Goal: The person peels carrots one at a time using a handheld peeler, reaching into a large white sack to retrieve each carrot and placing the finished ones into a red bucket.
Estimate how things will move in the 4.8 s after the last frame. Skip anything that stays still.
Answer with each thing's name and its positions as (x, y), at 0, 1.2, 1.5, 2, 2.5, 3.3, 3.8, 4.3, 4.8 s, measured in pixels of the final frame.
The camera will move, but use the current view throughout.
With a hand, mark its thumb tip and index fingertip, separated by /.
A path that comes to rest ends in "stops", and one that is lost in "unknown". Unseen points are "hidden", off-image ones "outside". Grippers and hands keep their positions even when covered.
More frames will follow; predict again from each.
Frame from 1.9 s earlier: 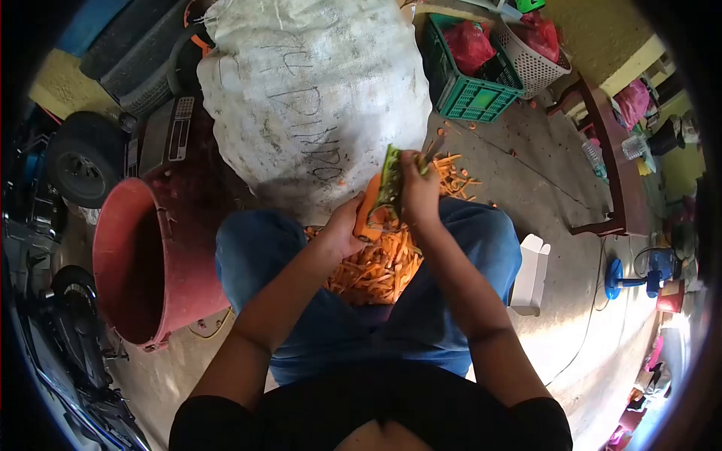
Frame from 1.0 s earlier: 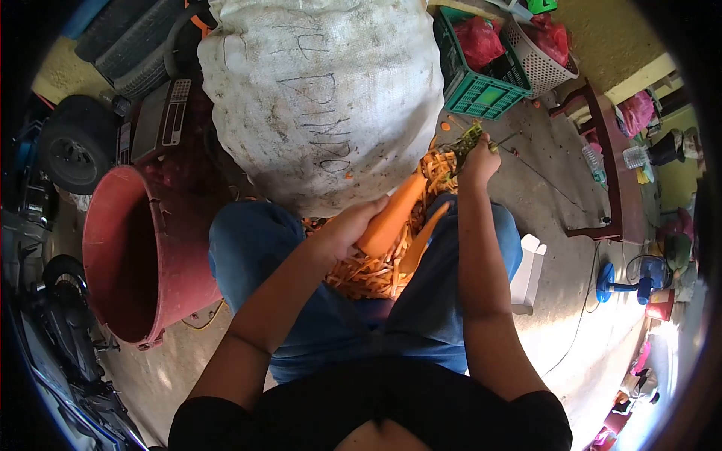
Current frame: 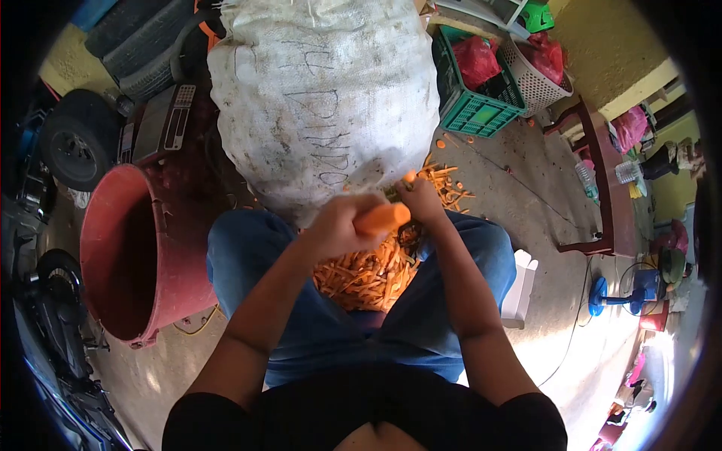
orange carrot: (379, 220) (367, 188) (368, 214) (359, 214) (138, 223) hidden hidden hidden hidden
green handheld peeler: (404, 216) (393, 223) (402, 221) (400, 218) (402, 218) (401, 203) (395, 208) (393, 207) (406, 193)
small knife: hidden (388, 184) hidden hidden hidden (386, 172) (378, 177) (376, 177) (399, 164)
left hand: (383, 234)/(386, 213) (362, 211)/(360, 188) (372, 242)/(377, 219) (345, 229)/(347, 210) (126, 204)/(109, 193) (301, 9)/(293, 11) (326, 26)/(318, 28) (345, 30)/(337, 34) outside
right hand: (390, 187)/(393, 190) (389, 193)/(392, 187) (396, 183)/(399, 182) (388, 194)/(393, 195) (394, 189)/(399, 189) (396, 182)/(402, 178) (392, 188)/(395, 181) (390, 189)/(393, 180) (405, 175)/(409, 172)

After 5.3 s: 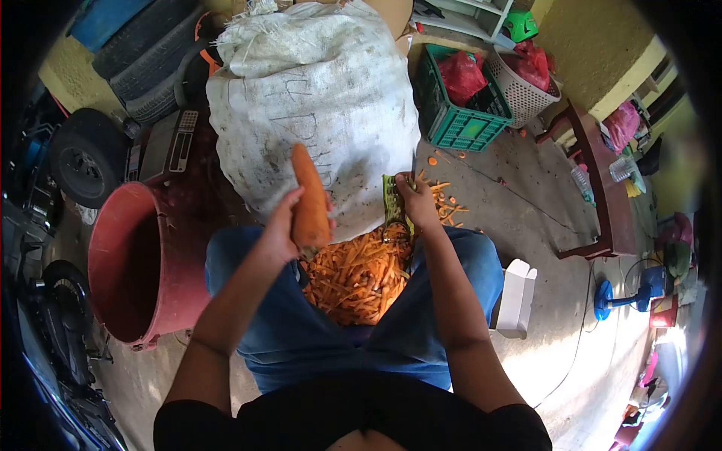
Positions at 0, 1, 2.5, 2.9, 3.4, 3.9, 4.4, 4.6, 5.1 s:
orange carrot: (309, 201) (357, 243) (351, 240) (367, 261) (342, 248) (351, 235) (353, 244) (347, 235) (349, 246)
green handheld peeler: (394, 205) (428, 181) (384, 199) (419, 177) (342, 223) (423, 181) (396, 186) (427, 181) (404, 184)
small knife: (413, 171) (463, 168) (422, 186) (403, 186) (379, 188) (461, 168) (464, 168) (465, 169) (418, 185)
left hand: (301, 188)/(325, 196) (349, 227)/(363, 244) (352, 226)/(366, 239) (359, 246)/(370, 263) (336, 215)/(355, 225) (343, 219)/(355, 230) (345, 225)/(360, 242) (338, 212)/(354, 227) (344, 225)/(360, 241)
right hand: (399, 177)/(395, 179) (446, 163)/(440, 168) (405, 173)/(398, 177) (438, 161)/(437, 169) (351, 193)/(354, 195) (446, 162)/(438, 166) (414, 167)/(414, 171) (451, 160)/(446, 166) (422, 167)/(421, 172)

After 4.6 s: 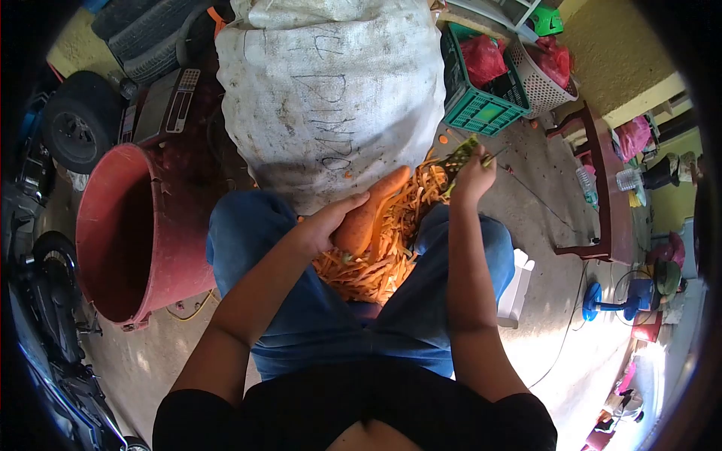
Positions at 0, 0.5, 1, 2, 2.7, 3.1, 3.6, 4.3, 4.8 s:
orange carrot: (368, 211) (368, 223) (356, 228) (376, 226) (372, 222) (363, 229) (363, 226) (366, 200) (375, 212)
green handheld peeler: (453, 162) (429, 162) (358, 199) (463, 164) (454, 161) (380, 187) (369, 198) (358, 205) (443, 164)
small knife: (494, 156) (448, 166) (388, 181) (501, 157) (495, 154) hidden hidden hidden hidden
left hand: (360, 186)/(375, 203) (365, 200)/(380, 219) (353, 187)/(371, 200) (367, 203)/(381, 224) (364, 201)/(386, 219) (367, 202)/(382, 221) (364, 192)/(380, 205) (357, 191)/(375, 199) (372, 203)/(385, 218)
right hand: (481, 145)/(474, 150) (451, 147)/(448, 152) (375, 169)/(378, 169) (486, 148)/(478, 153) (477, 145)/(470, 149) (399, 162)/(398, 165) (388, 170)/(389, 167) (372, 177)/(374, 176) (469, 144)/(462, 147)

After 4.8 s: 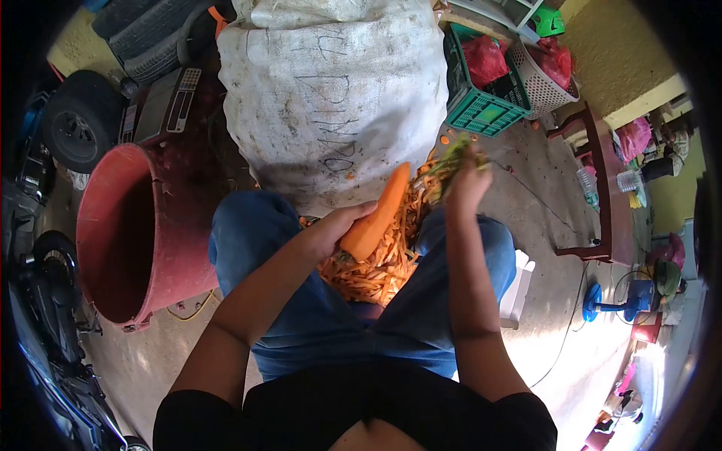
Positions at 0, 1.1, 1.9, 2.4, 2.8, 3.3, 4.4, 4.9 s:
orange carrot: (378, 214) (367, 192) (354, 197) (347, 186) (366, 202) (361, 188) (365, 208) (363, 184)
green handheld peeler: (446, 166) (400, 214) (367, 249) (388, 228) (390, 230) (389, 221) (399, 216) (394, 221)
small knife: hidden (385, 185) (393, 172) (398, 165) (395, 169) (386, 187) (395, 185) (387, 184)
left hand: (375, 205)/(388, 220) (371, 211)/(360, 200) (372, 206)/(371, 186) (322, 194)/(326, 171) (362, 221)/(364, 193) (360, 213)/(362, 190) (367, 240)/(372, 215) (369, 209)/(365, 187)
right hand: (472, 146)/(465, 149) (397, 192)/(401, 184) (343, 223)/(333, 204) (375, 196)/(366, 182) (379, 190)/(375, 182) (387, 195)/(390, 192) (392, 183)/(398, 184) (390, 193)/(393, 183)

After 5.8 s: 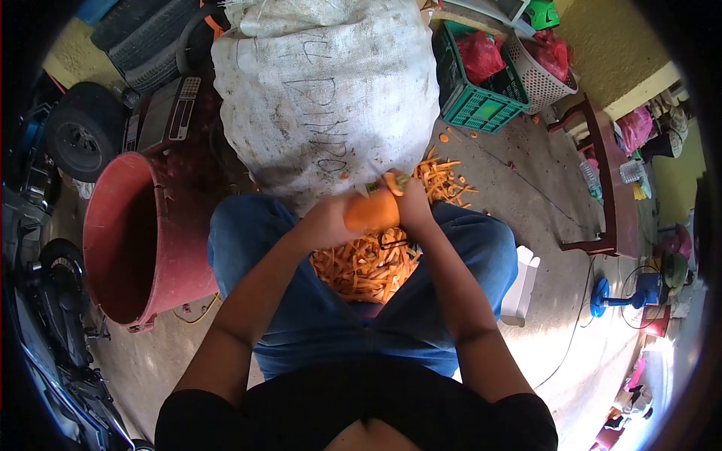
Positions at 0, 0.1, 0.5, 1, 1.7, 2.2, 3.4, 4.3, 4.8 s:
orange carrot: (370, 212) (395, 275) (357, 203) (345, 225) hidden hidden hidden hidden hidden
thick orange carrot: hidden hidden hidden hidden hidden hidden hidden (361, 227) (357, 212)
green handheld peeler: (387, 223) (383, 210) (393, 201) (376, 250) (390, 201) (389, 199) (384, 201) (413, 186) (379, 198)
small knife: (378, 185) (384, 179) (407, 158) (368, 206) (405, 154) (394, 162) (376, 175) (435, 155) (421, 167)
left hand: (367, 222)/(367, 197) (382, 268)/(391, 252) (350, 220)/(344, 202) (346, 245)/(336, 223) (168, 166)/(158, 141) (290, 1)/(295, 7) (299, 16)/(294, 25) (359, 203)/(375, 217) (356, 192)/(375, 196)
right hand: (379, 188)/(383, 180) (380, 186)/(387, 183) (392, 172)/(382, 179) (358, 226)/(350, 228) (392, 165)/(382, 174) (387, 172)/(383, 180) (382, 183)/(384, 185) (429, 155)/(419, 158) (398, 167)/(391, 175)

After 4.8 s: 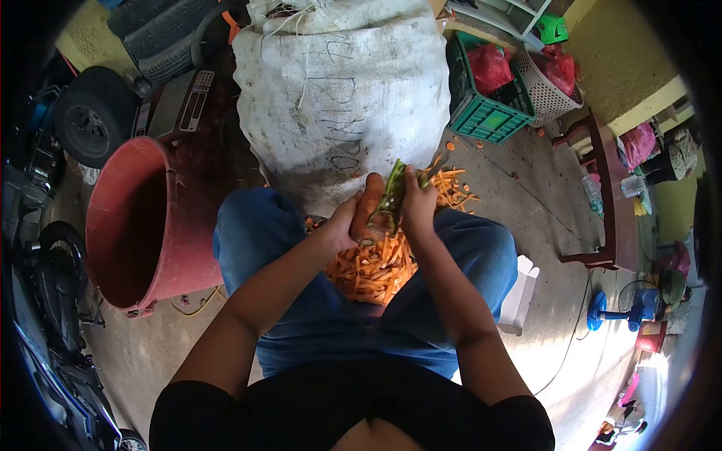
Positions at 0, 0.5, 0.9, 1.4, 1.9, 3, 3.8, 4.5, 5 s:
thick orange carrot: (368, 209) (382, 236) (367, 229) (369, 218) (380, 237) (373, 229) (380, 234) (382, 227) (369, 224)
green handheld peeler: (390, 196) (446, 172) (369, 204) (411, 177) (453, 170) (405, 173) (443, 160) (453, 161) (454, 167)
small knife: (432, 169) (416, 169) (402, 169) (451, 168) (489, 165) hidden hidden hidden (500, 161)
left hand: (368, 189)/(386, 194) (372, 208)/(390, 224) (363, 192)/(382, 199) (369, 196)/(383, 213) (378, 217)/(388, 230) (372, 209)/(383, 224) (374, 215)/(379, 228) (375, 209)/(388, 222) (377, 203)/(381, 211)
right hand: (410, 167)/(402, 175) (464, 156)/(459, 169) (387, 168)/(385, 179) (433, 154)/(423, 165) (473, 152)/(466, 161) (421, 155)/(420, 164) (463, 145)/(459, 155) (473, 145)/(470, 154) (484, 150)/(475, 150)

